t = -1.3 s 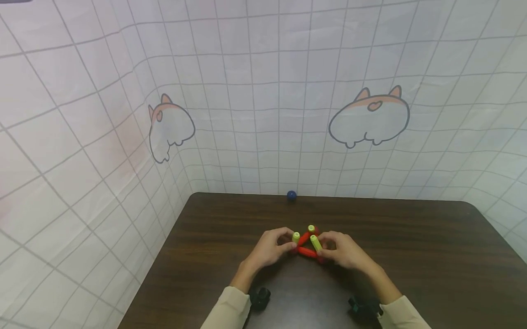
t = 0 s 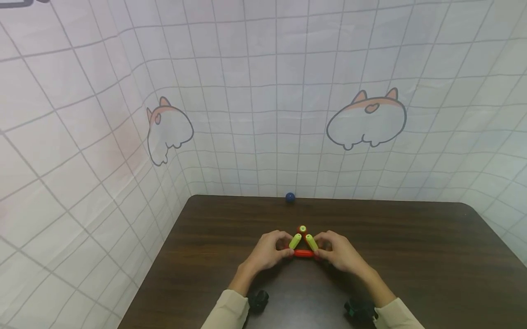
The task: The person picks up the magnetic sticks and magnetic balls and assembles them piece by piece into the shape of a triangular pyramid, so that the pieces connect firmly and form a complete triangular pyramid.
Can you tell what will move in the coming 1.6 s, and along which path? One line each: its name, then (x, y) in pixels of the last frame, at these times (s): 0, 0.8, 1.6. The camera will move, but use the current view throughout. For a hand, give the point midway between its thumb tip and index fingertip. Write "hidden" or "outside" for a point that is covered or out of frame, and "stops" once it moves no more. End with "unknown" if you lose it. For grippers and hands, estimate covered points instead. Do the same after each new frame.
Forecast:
red and yellow magnetic stick pyramid frame: (303, 245) (289, 239) (287, 239)
left hand: (293, 243) (279, 237) (277, 239)
right hand: (311, 244) (314, 240) (310, 214)

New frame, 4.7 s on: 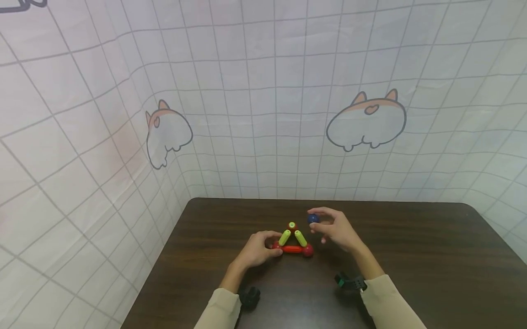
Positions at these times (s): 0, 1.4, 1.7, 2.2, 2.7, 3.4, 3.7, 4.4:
blue magnetic ball: (314, 219) (297, 227) stops
right hand: (306, 218) (291, 225) (291, 224) (290, 225) (295, 225) (305, 240) stops

